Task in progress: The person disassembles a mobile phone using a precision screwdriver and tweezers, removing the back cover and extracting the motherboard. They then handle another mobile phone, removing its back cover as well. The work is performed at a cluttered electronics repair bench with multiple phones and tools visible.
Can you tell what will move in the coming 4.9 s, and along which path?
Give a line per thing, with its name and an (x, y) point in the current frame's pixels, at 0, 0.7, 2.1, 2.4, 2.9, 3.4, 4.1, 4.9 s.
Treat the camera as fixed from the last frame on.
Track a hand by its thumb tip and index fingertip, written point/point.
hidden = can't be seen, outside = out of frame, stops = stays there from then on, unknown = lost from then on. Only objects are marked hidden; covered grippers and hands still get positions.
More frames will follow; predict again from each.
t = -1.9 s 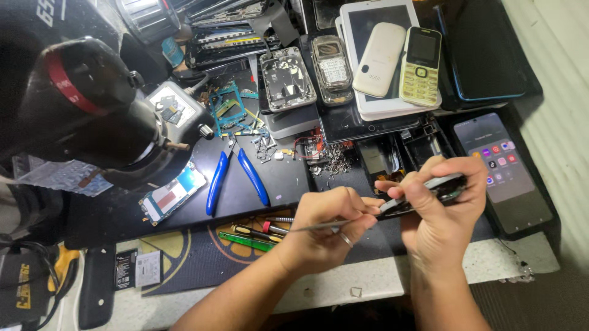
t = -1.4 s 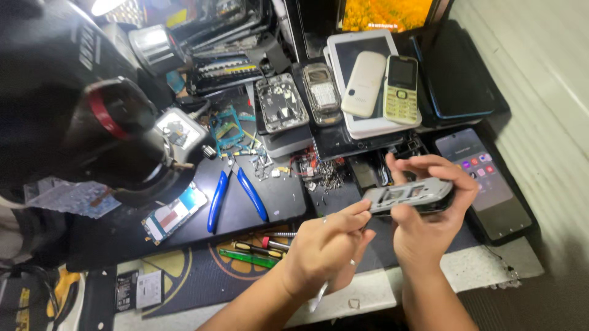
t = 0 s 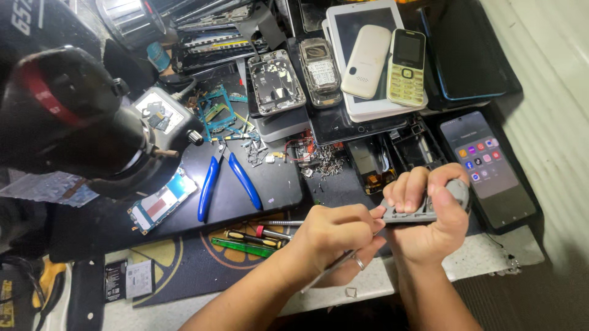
thin metal pry tool: (339, 261) (319, 248) (316, 279) (290, 276) hidden hidden (328, 203) (329, 200)
gray phone back housing: (423, 210) (407, 177) (382, 202) (358, 217) (352, 183) (354, 173) (369, 140) (364, 148)
black phone front housing with keypad: hidden (415, 185) (386, 213) (362, 227) (348, 200) hidden hidden hidden
left hand: (378, 240)/(358, 243) (365, 221)/(346, 223) (366, 252)/(334, 251) (350, 246)/(322, 244) (339, 230)/(299, 241) (355, 233)/(318, 255) (337, 226)/(307, 226) (342, 202)/(318, 207)
right hand: (445, 191)/(431, 194) (367, 189)/(422, 130) (349, 200)/(380, 179) (340, 246)/(351, 194) (339, 217)/(407, 171) (365, 213)/(374, 122) (351, 189)/(406, 100) (331, 186)/(392, 120)

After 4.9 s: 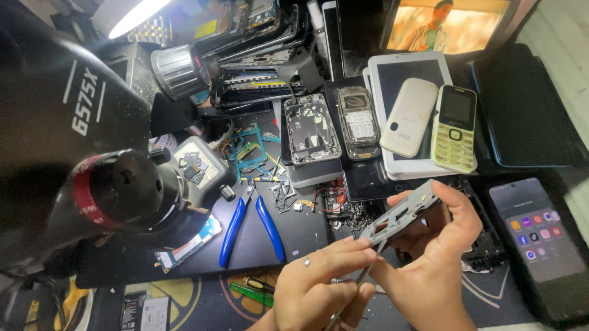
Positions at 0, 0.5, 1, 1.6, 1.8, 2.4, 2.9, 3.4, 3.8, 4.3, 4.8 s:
thin metal pry tool: (359, 279) (365, 270) (304, 275) (362, 309) (385, 323) hidden hidden hidden outside hidden hidden
gray phone back housing: (401, 215) (400, 220) (382, 225) (390, 229) (402, 231) (407, 232) (409, 244) (414, 244) (390, 232) (371, 241) (366, 246)
left hand: (374, 283)/(346, 286) (375, 278)/(350, 278) (358, 257)/(338, 263) (383, 301)/(381, 282) (381, 307)/(378, 295) (384, 306)/(360, 313) (380, 327)/(362, 324) (410, 328)/(400, 316) (396, 311)/(398, 282) (374, 307)/(380, 281) (367, 321)/(369, 291)
right hand: (360, 250)/(437, 190) (349, 271)/(432, 204) (347, 264)/(408, 199) (369, 282)/(425, 183) (399, 229)/(409, 162) (378, 278)/(393, 205) (385, 293)/(394, 216) (395, 279)/(392, 216) (382, 284)/(363, 217) (359, 284)/(345, 242) (375, 317)/(341, 258)

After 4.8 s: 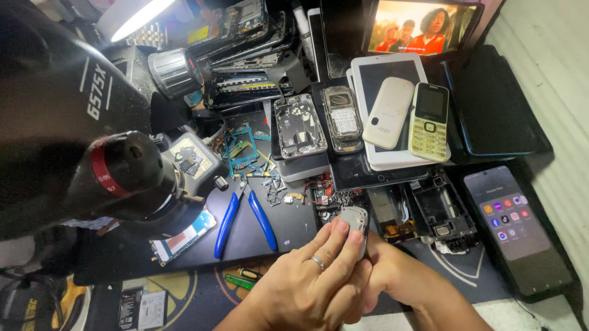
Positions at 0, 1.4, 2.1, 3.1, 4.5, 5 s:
thin metal pry tool: hidden (316, 273) (340, 313) (381, 309) (251, 210) (247, 200)
gray phone back housing: (351, 232) (358, 230) (355, 221) (358, 230) (321, 194) (324, 203)
green phone motherboard: hidden hidden hidden hidden (384, 229) (390, 242)
left hand: (352, 294)/(354, 267) (311, 237)/(318, 235) (356, 276)/(353, 242) (378, 268)/(365, 242) (290, 200)/(295, 186) (285, 195)/(295, 189)
right hand: (362, 297)/(331, 248) (379, 275)/(334, 192) (373, 267)/(349, 187) (380, 196)/(341, 201) (410, 184)/(357, 211) (404, 190)/(378, 251)

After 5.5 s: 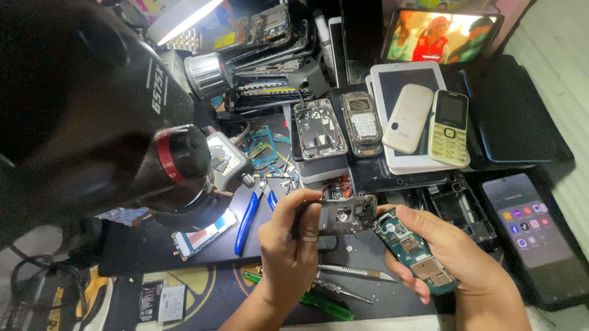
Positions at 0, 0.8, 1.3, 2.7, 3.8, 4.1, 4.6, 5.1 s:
thin metal pry tool: (294, 225) (340, 288) (434, 315) (345, 244) (328, 209) (287, 237) (318, 259) (315, 249)
gray phone back housing: (339, 217) (376, 210) (441, 230) (418, 231) stops
green phone motherboard: (414, 251) (533, 210) outside (385, 204) (400, 196) (406, 191) (404, 194) (404, 198)
black phone front housing with keypad: hidden hidden hidden (388, 221) (401, 211) (406, 207) (404, 209) (404, 213)
left hand: (316, 206)/(315, 194) (336, 228)/(346, 210) (409, 263)/(426, 253) (361, 231)/(333, 198) (354, 232)/(342, 209) (324, 232)/(338, 235) (362, 238)/(358, 217) (352, 224)/(352, 211)
right hand: (402, 204)/(374, 221) outside/(523, 156) outside (422, 196)/(407, 175) (428, 192)/(417, 173) (432, 187)/(422, 171) (433, 188)/(419, 173) (433, 190)/(417, 175)

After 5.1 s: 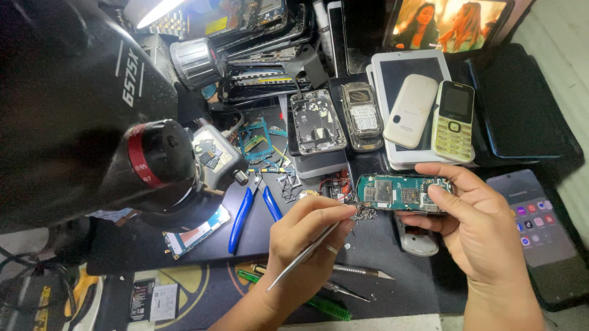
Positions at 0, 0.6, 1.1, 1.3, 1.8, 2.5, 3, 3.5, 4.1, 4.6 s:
thin metal pry tool: (311, 248) (315, 252) (324, 263) (318, 274) (329, 266) (333, 265) (330, 299) (381, 239) stops
green phone motherboard: (404, 194) (404, 195) (400, 193) (390, 192) (379, 198) (373, 206) (377, 200) (380, 196) (375, 196) (373, 199)
black phone front housing with keypad: (404, 210) (404, 211) (399, 208) (389, 206) (379, 202) (373, 210) (377, 205) (380, 201) (375, 201) (373, 204)
left hand: (350, 222)/(350, 209) (353, 226)/(351, 220) (361, 233)/(361, 224) (364, 240)/(367, 232) (365, 239)/(362, 227) (368, 252)/(366, 247) (372, 254)/(373, 249) (382, 257)/(367, 271) (378, 262)/(363, 279) (379, 263)/(369, 288)
right hand: (435, 186)/(419, 170) (436, 186)/(420, 172) (433, 185)/(416, 172) (425, 196)/(409, 171) (396, 226)/(395, 178) (393, 237)/(389, 191) (390, 230)/(390, 182) (392, 226)/(397, 180) (399, 232)/(396, 180) (402, 225)/(396, 183)

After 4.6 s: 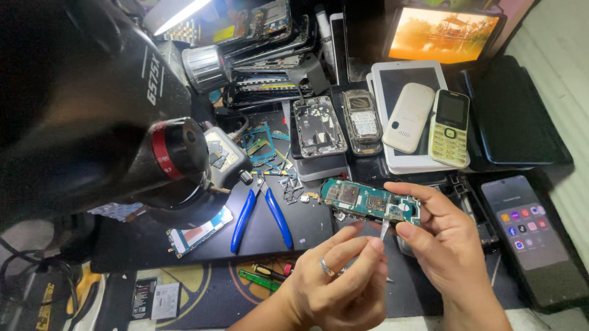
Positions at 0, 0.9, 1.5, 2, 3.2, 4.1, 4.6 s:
thin metal pry tool: (382, 237) (300, 267) (299, 267) (346, 226) (358, 300) (370, 290) (289, 265)
green phone motherboard: (371, 202) (390, 191) (387, 200) (382, 206) (360, 245) (361, 249) (346, 231)
black phone front housing with keypad: (371, 208) (389, 197) (386, 206) (382, 211) (408, 183) (413, 224) (400, 231)
left hand: (377, 264)/(368, 287) (327, 241)/(333, 228) (334, 238)/(335, 228) (342, 248)/(332, 262) (371, 279)/(349, 258) (362, 269)/(342, 252) (350, 253)/(334, 228)
right hand: (399, 228)/(393, 187) (407, 225)/(417, 179) (397, 236)/(409, 183) (402, 236)/(408, 188) (424, 196)/(432, 168) (427, 262)/(414, 242) (387, 264)/(390, 218)

